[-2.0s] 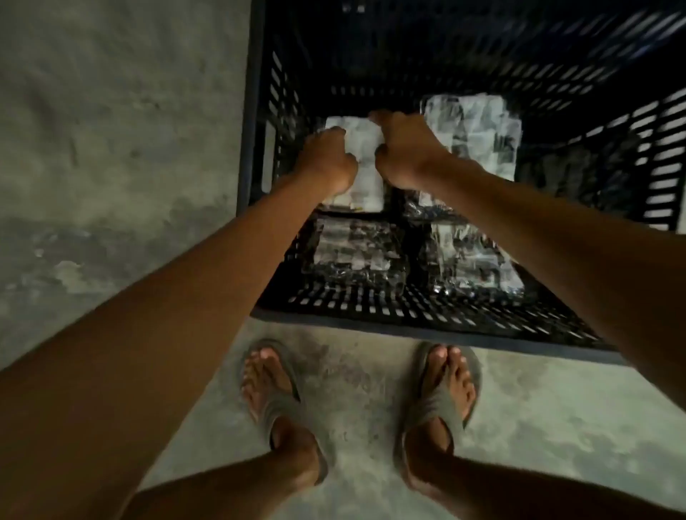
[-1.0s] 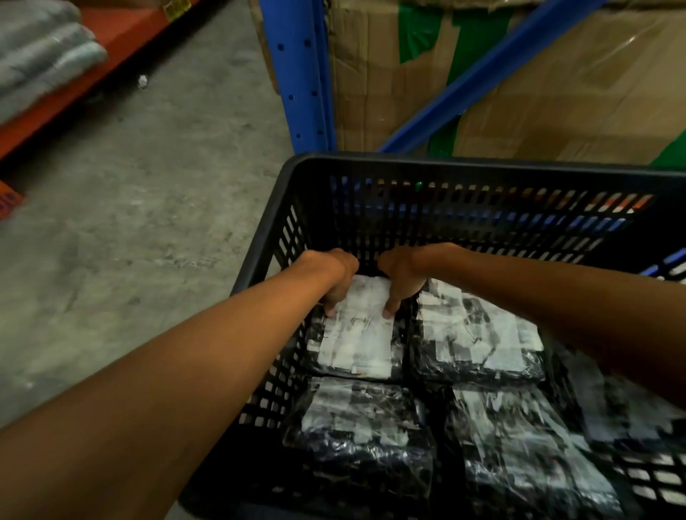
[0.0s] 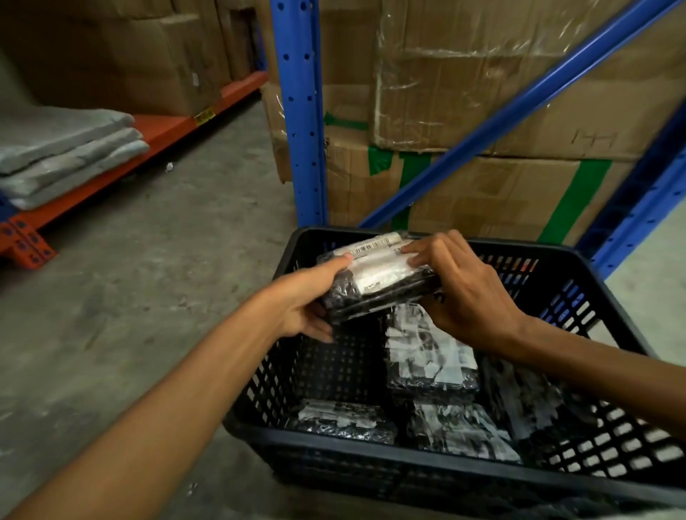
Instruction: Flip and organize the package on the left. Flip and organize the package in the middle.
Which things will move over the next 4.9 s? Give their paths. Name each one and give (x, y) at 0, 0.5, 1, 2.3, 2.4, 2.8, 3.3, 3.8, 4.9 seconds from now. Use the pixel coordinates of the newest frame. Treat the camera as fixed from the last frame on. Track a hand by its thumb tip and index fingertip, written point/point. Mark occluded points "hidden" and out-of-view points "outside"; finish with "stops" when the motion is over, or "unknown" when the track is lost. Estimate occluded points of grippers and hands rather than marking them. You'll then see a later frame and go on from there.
small black wrapped package with white label: (377, 277) (360, 296) (345, 327) (346, 337) (344, 344) (348, 331) (343, 351) (352, 375) (352, 375)
black taped package with white label: (429, 352) (429, 352) (429, 352) (429, 352) (429, 352) (429, 352) (429, 352) (434, 348) (392, 307)
left hand: (354, 260)/(350, 287) (342, 284)/(341, 290) (331, 316)/(332, 311) (320, 370)/(315, 337) (320, 371)/(317, 337) (325, 361)/(325, 312) (317, 363)/(320, 350) (408, 331)/(386, 331) (357, 309)/(343, 281)
right hand: (417, 288)/(417, 262) (399, 283)/(379, 293) (366, 334)/(353, 343) (353, 358)/(362, 321) (353, 369)/(364, 337) (359, 362)/(369, 327) (374, 391)/(358, 358) (460, 325)/(467, 333) (437, 318)/(420, 304)

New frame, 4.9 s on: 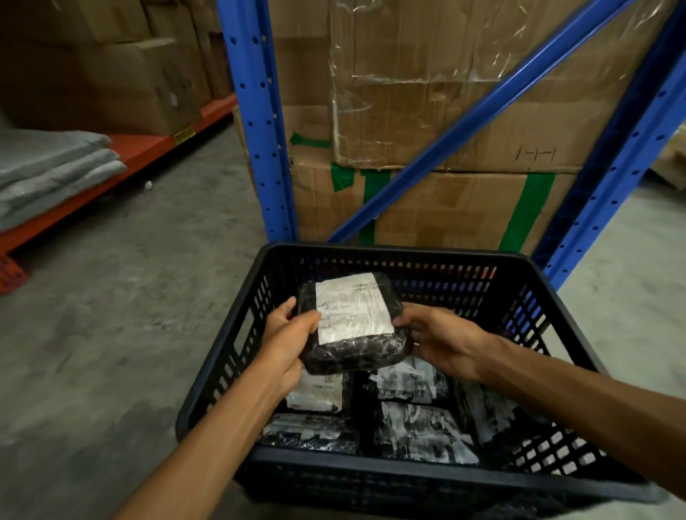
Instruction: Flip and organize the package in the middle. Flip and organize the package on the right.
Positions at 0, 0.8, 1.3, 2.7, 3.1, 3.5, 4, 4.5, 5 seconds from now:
black taped package with white label: (353, 319) (318, 346) (319, 352) hidden (321, 389) stops
wide black package with barcode label: (308, 433) (308, 433) (308, 433) (327, 349) (345, 323) (322, 337) stops
black package with barcode label: (407, 381) (407, 381) (407, 381) (407, 381) (407, 381) (407, 381) (407, 381) (412, 350) (417, 352)
left hand: (319, 323)/(307, 295) (305, 336)/(292, 314) (294, 346)/(295, 331) (296, 280)/(299, 291) (322, 307)/(329, 298) (298, 324)/(294, 298) (369, 330)/(369, 304) (383, 381)/(387, 355) (392, 394)/(388, 349)
right hand: (394, 329)/(377, 315) (341, 381)/(333, 363) (348, 374)/(361, 341) (373, 307)/(356, 306) (354, 300)/(349, 309) (327, 316)/(329, 316) (409, 327)/(398, 310) (436, 376)/(426, 344) (438, 365)/(429, 350)

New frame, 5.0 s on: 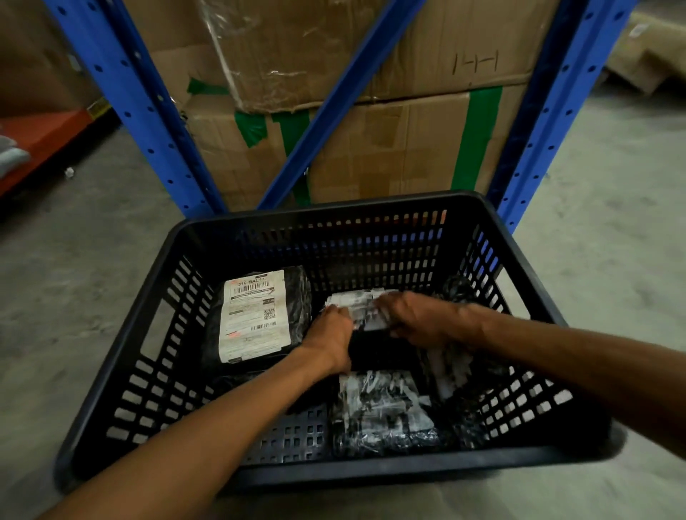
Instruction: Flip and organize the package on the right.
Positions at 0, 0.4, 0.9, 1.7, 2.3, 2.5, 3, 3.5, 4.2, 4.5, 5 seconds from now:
black package with barcode label: (362, 319) (374, 270) (376, 297) (364, 322) (345, 353) (345, 353) (345, 353) (345, 353) (345, 353) (345, 353) hidden
glossy black package with smudged label: (384, 412) (384, 412) (384, 412) (384, 412) (384, 412) (378, 409) (379, 391) (362, 333) (362, 314) (356, 313) (338, 330)
black package with large loose white label: (461, 354) (461, 354) (461, 354) (461, 354) (461, 354) (461, 354) (461, 354) (461, 354) (461, 354) (461, 354) (438, 343)
left hand: (349, 364)/(343, 316) (357, 244)/(346, 239) (363, 265)/(365, 279) (354, 334)/(313, 308) (319, 412)/(362, 358) (321, 428)/(358, 376) (332, 397)/(355, 387) (316, 291)/(336, 311) (347, 310)/(334, 300) (348, 313)/(324, 298) (434, 415)/(429, 403)
right hand: (393, 327)/(385, 310) (399, 194)/(398, 198) (393, 259)/(398, 248) (374, 305)/(388, 292) (445, 389)/(388, 346) (417, 416)/(393, 399) (449, 391)/(400, 377) (410, 257)/(403, 288) (381, 308)/(387, 296) (384, 302)/(395, 291) (470, 355)/(431, 337)

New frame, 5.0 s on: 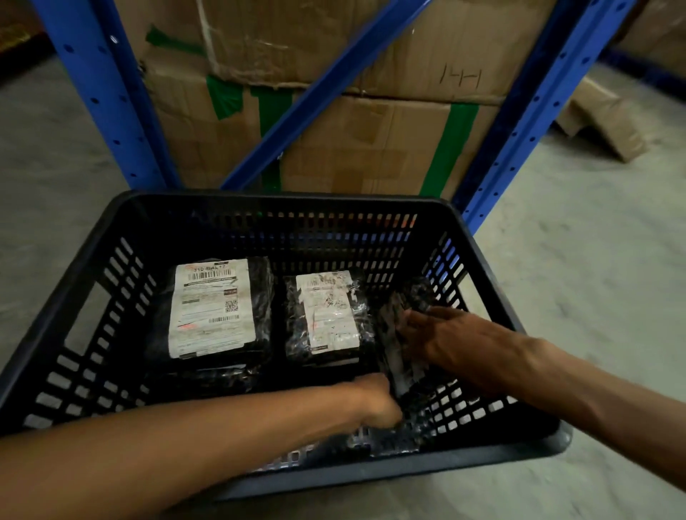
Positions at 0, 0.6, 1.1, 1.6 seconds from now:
black package with large loose white label: (407, 343) (423, 348) (371, 309) (343, 273)
left hand: (394, 414)/(386, 401) (416, 388)/(394, 395) (297, 244)/(325, 290) (311, 255)/(299, 256)
right hand: (433, 356)/(396, 337) (440, 352)/(399, 345) (409, 221)/(392, 252) (363, 263)/(360, 249)

